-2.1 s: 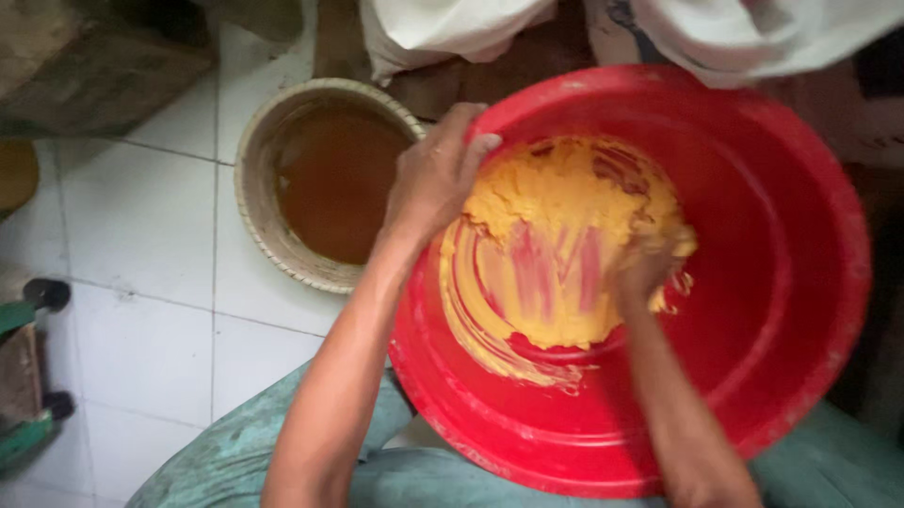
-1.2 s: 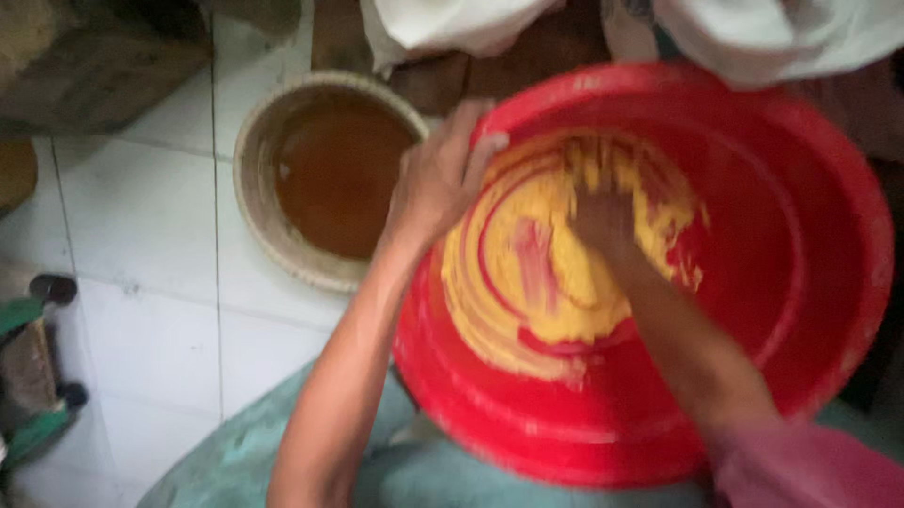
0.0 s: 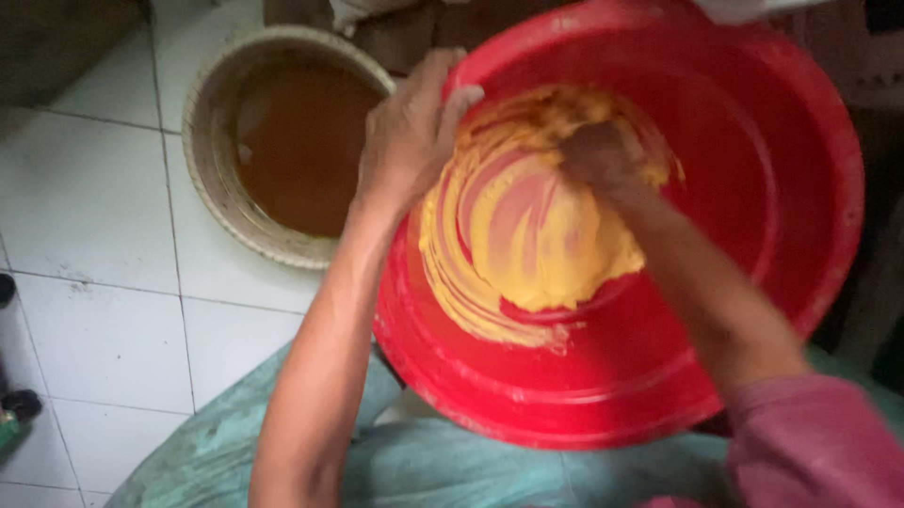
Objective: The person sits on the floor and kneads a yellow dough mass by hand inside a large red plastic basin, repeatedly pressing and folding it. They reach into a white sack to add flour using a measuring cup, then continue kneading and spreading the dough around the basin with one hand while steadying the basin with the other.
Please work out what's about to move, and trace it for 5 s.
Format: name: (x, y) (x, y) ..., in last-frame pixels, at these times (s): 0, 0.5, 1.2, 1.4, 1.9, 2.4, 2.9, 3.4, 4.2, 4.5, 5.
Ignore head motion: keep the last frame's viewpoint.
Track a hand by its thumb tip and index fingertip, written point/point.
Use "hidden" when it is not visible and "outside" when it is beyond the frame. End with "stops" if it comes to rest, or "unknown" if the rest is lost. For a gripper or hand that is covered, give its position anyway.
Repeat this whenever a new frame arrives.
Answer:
large red plastic basin: (617, 222) (611, 226) (613, 226) (612, 226) (620, 228) (621, 231) (616, 243) (627, 233) (614, 254) (612, 251) (612, 247)
yellow dough: (544, 214) (552, 216) (567, 218) (574, 208) (562, 203) (565, 202) (555, 203) (553, 225) (553, 227) (555, 230) (559, 220)
right hand: (552, 158)/(554, 119) (484, 303)/(495, 300) (565, 180)/(586, 164) (530, 241)/(546, 215) (496, 237)/(507, 207) (482, 245)/(490, 207) (492, 217)/(502, 184) (469, 184)/(484, 151) (520, 206)/(529, 171) (523, 216)/(534, 184) (481, 250)/(479, 200)

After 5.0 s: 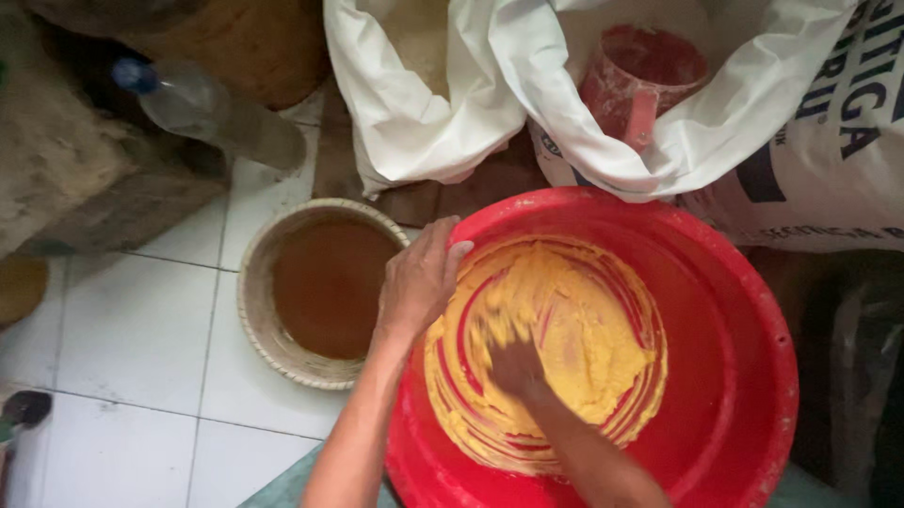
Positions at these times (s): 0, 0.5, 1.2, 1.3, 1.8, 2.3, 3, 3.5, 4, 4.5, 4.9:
large red plastic basin: (590, 370) (594, 374) (590, 359) (591, 356) (592, 342) (587, 340) (583, 332) (562, 335) (567, 336) (571, 338) (578, 337)
yellow dough: (554, 344) (543, 345) (547, 355) (554, 349) (559, 340) (563, 338) (554, 334) (571, 336) (572, 332) (566, 331) (562, 325)
left hand: (464, 248)/(452, 225) (462, 251)/(448, 223) (467, 248)/(453, 222) (467, 252)/(452, 227) (466, 256)/(451, 230) (473, 248)/(458, 222) (495, 231)/(473, 208) (485, 242)/(465, 212) (481, 247)/(464, 228) (487, 242)/(464, 224) (481, 251)/(464, 226)
right hand: (483, 373)/(480, 326) (578, 338)/(610, 319) (564, 406)/(544, 369) (533, 339)/(543, 306) (516, 377)/(506, 331) (493, 397)/(460, 376) (464, 350)/(455, 358) (554, 336)/(568, 306) (540, 316)/(555, 283) (528, 320)/(540, 285) (479, 385)/(480, 349)

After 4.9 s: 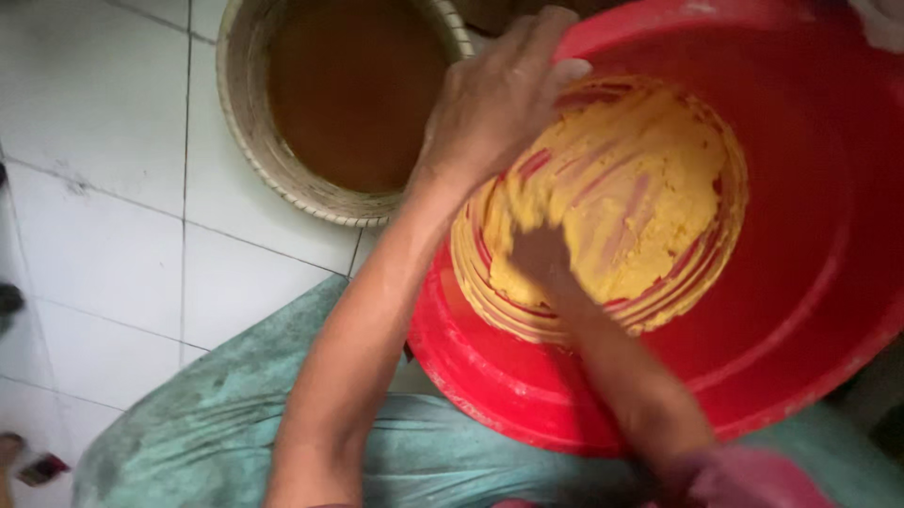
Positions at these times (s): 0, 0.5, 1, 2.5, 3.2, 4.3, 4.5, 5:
large red plastic basin: (667, 223) (669, 266) (664, 271) (666, 279) (661, 281) (665, 277) (682, 269) (677, 273)
yellow dough: (610, 198) (567, 216) (564, 225) (554, 220) (561, 201) (577, 210) (562, 216) (569, 212)
left hand: (573, 75)/(558, 28) (543, 72)/(533, 26) (535, 72)/outside (526, 71)/(597, 1) (524, 72)/outside (525, 79)/(597, 3) (520, 89)/(587, 15) (531, 84)/(591, 11)
right hand: (497, 243)/(506, 204) (622, 224)/(665, 222) (458, 286)/(447, 255) (561, 160)/(565, 144) (504, 127)/(490, 116) (524, 229)/(525, 197) (522, 245)/(524, 241) (488, 265)/(462, 235)

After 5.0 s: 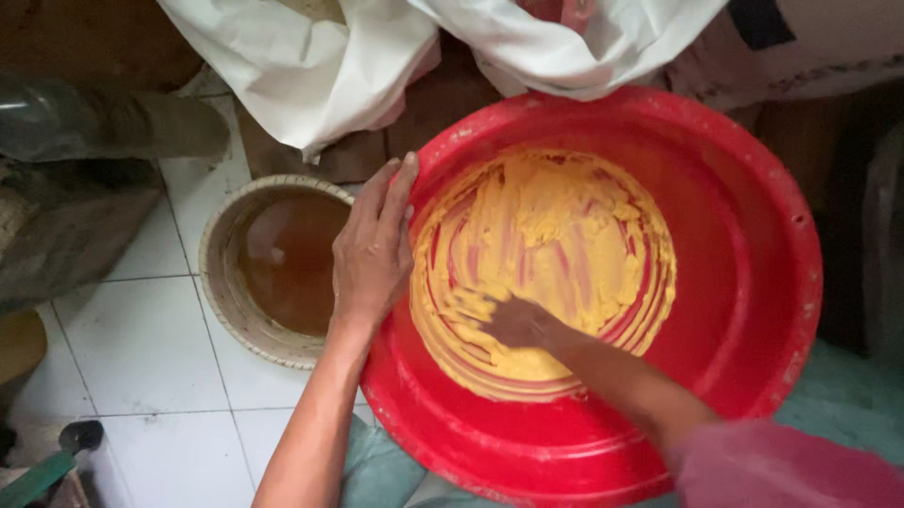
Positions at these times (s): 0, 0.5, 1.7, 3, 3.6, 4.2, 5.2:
right hand: (494, 337)/(460, 320) (588, 334)/(604, 330) (541, 300)/(539, 286) (483, 240)/(489, 232) (531, 272)/(524, 249) (530, 374)/(514, 362) (520, 245)/(521, 230)

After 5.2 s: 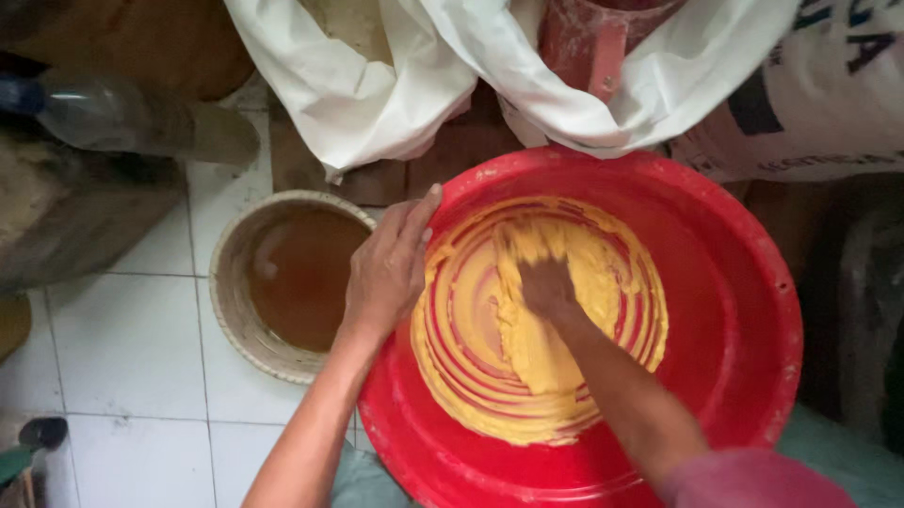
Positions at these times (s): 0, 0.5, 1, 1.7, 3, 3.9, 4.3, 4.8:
large red plastic basin: (579, 341) (572, 333) (577, 332) (566, 337) (554, 320) (571, 340) stops
yellow dough: (548, 313) (544, 305) (542, 310) (543, 312) (536, 282) (542, 297) (542, 314) (544, 317)
left hand: (424, 233)/(433, 188) (427, 230)/(434, 183) (431, 233)/(433, 187) (431, 229)/(438, 177) (435, 222)/(446, 167) (429, 222)/(439, 170) (435, 234)/(439, 180) (435, 233)/(441, 181)
right hand: (517, 284)/(519, 270) (492, 304)/(486, 278) (548, 313)/(576, 282) (508, 253)/(511, 231) (507, 273)/(506, 256) (508, 266)/(510, 238) (501, 270)/(514, 247) (499, 278)/(502, 267)

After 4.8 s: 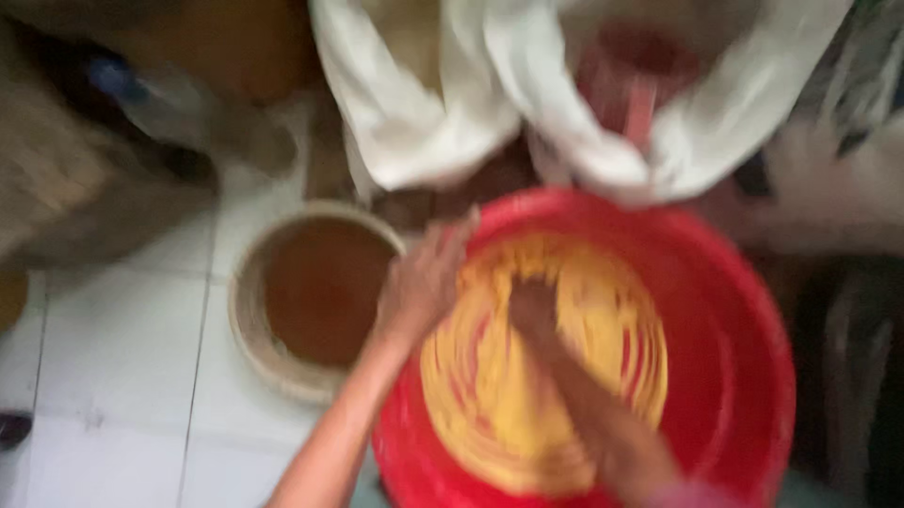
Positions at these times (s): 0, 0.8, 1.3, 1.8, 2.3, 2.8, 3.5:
left hand: (462, 259)/(476, 211) (452, 266)/(467, 223) (458, 262)/(470, 216) (453, 265)/(469, 219) (452, 263)/(469, 218) (447, 262)/(473, 214) (433, 322)/(438, 271)
right hand: (502, 315)/(504, 306) (595, 340)/(611, 327) (528, 440)/(505, 424) (522, 425)/(508, 411) (480, 408)/(475, 397) (609, 394)/(614, 391) (555, 364)/(566, 335)

